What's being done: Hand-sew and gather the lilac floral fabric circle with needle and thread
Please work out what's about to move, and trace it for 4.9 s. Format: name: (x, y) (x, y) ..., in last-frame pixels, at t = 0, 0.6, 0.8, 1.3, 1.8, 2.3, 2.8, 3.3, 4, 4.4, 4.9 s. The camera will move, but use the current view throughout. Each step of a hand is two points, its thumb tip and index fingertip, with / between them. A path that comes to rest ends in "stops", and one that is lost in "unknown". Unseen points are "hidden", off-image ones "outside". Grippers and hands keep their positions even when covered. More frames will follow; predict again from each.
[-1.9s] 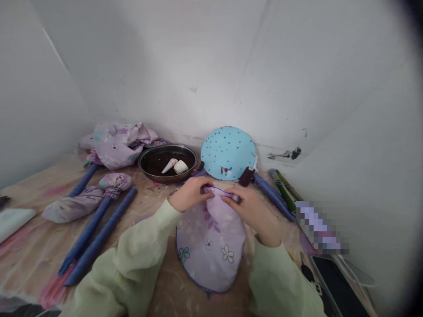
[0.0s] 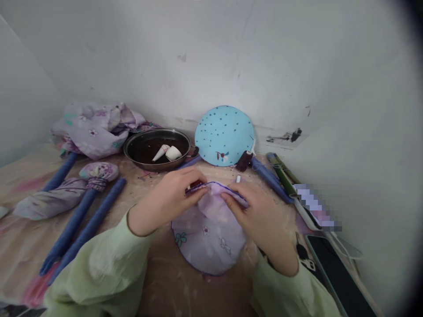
left hand: (209, 189)/(205, 188) (209, 195)/(207, 191) (212, 193)/(208, 189) (207, 187)/(203, 185) (210, 192)/(210, 187) (214, 191)/(212, 191) (211, 190)/(210, 190) (211, 192)/(215, 191) (214, 190)/(214, 191) (215, 188)/(212, 188) (210, 194)/(216, 193)
right hand: (224, 195)/(224, 194) (225, 197)/(223, 198) (226, 195)/(224, 194) (229, 193)/(229, 192) (226, 198)/(224, 197) (225, 196)/(222, 198) (227, 196)/(224, 198) (224, 201)/(216, 199) (229, 197)/(226, 198) (226, 198)/(221, 198) (227, 199)/(220, 198)

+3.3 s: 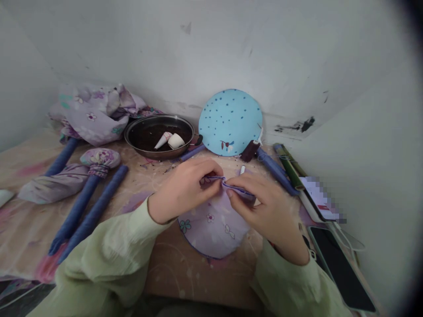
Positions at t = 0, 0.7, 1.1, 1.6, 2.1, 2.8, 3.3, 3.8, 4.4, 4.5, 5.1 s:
left hand: (217, 181)/(221, 181) (221, 179)/(220, 180) (221, 177)/(218, 177) (216, 183)/(222, 182) (216, 174)/(217, 175) (219, 181)/(225, 182) (217, 176)/(223, 175) (220, 180)/(227, 179) (223, 183)/(229, 182) (225, 186)/(230, 184) (221, 184)/(231, 181)
right hand: (231, 191)/(222, 188) (236, 187)/(233, 187) (234, 187)/(228, 188) (234, 189)/(227, 188) (235, 188)/(228, 186) (237, 187)/(225, 186) (234, 188)/(229, 188) (235, 189)/(225, 186) (236, 188)/(232, 180) stops

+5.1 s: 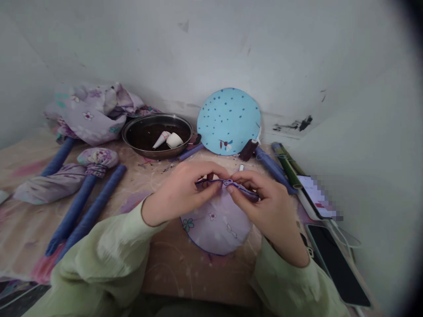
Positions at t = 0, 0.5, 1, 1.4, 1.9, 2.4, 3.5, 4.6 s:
left hand: (218, 183)/(229, 181) (216, 181)/(224, 176) (221, 181)/(224, 177) (222, 186)/(224, 177) (223, 184)/(222, 184) (223, 184)/(223, 185) (220, 178)/(217, 179) (217, 173)/(217, 174)
right hand: (232, 189)/(229, 182) (236, 188)/(235, 186) (235, 188)/(234, 188) (237, 190)/(237, 189) (232, 192)/(231, 178) (233, 187)/(230, 189) (236, 185)/(231, 183) (239, 184)/(236, 181)

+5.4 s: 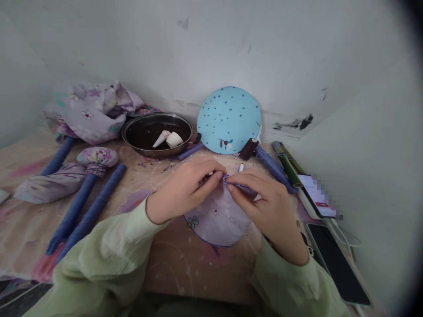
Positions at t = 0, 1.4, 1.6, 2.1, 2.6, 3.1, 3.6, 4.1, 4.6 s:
lilac floral fabric circle: (217, 215) (221, 213) (222, 211) (226, 219) (227, 221) stops
left hand: (222, 175)/(226, 179) (223, 180)/(222, 179) (220, 177)/(219, 178) (224, 179)/(223, 180) (222, 183)/(224, 180) (223, 182)/(226, 180) (224, 180)/(225, 178) (221, 185)/(227, 181) (227, 188)/(229, 183)
right hand: (232, 187)/(225, 185) (238, 187)/(237, 184) (240, 188)/(239, 185) (235, 197)/(230, 193) (238, 193)/(231, 191) (235, 193)/(229, 189) (235, 194)/(234, 190) (233, 190)/(230, 188) (240, 190)/(228, 188)

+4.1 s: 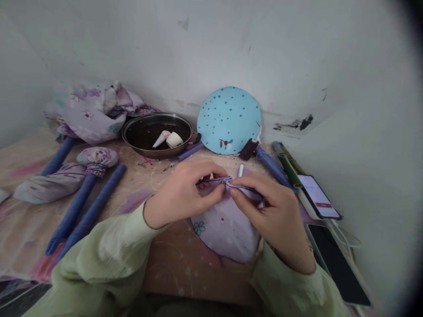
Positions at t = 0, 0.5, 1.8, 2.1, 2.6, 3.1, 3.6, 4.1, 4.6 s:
lilac floral fabric circle: (225, 225) (226, 225) (242, 243) (221, 253) (215, 232) (207, 229) (210, 237) (211, 240) (210, 214)
left hand: (221, 186)/(226, 181) (227, 189)/(229, 184) (225, 213)/(231, 207) (217, 192)/(220, 193) (212, 194)/(209, 183) (216, 186)/(220, 179) (209, 194)/(221, 182) (194, 202)/(210, 191) unknown
right hand: (232, 191)/(230, 189) (240, 191)/(228, 189) (264, 214)/(266, 215) (235, 185)/(233, 185) (225, 179)/(226, 179) (228, 178)/(228, 177) (235, 177)/(235, 175) (242, 176)/(237, 178) (252, 172)/(247, 174)

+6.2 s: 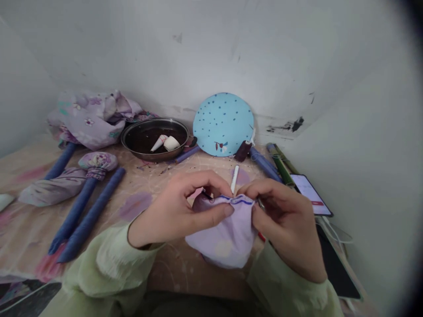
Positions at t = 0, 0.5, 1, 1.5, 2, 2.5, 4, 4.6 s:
lilac floral fabric circle: (223, 231) (231, 228) (242, 285) (210, 220) (208, 217) (207, 217) (207, 189) (207, 188)
left hand: (232, 209)/(231, 201) (230, 199)/(226, 194) (224, 248)/(217, 243) (205, 192)/(208, 180) (204, 184)/(202, 171) (206, 179)/(206, 176) (212, 179)/(212, 180) (210, 176)/(211, 176)
right hand: (245, 205)/(245, 206) (250, 202)/(252, 194) (270, 247)/(271, 247) (238, 186)/(237, 186) (228, 174)/(228, 176) (231, 171)/(230, 173) (218, 179)/(217, 182) (218, 177)/(217, 178)

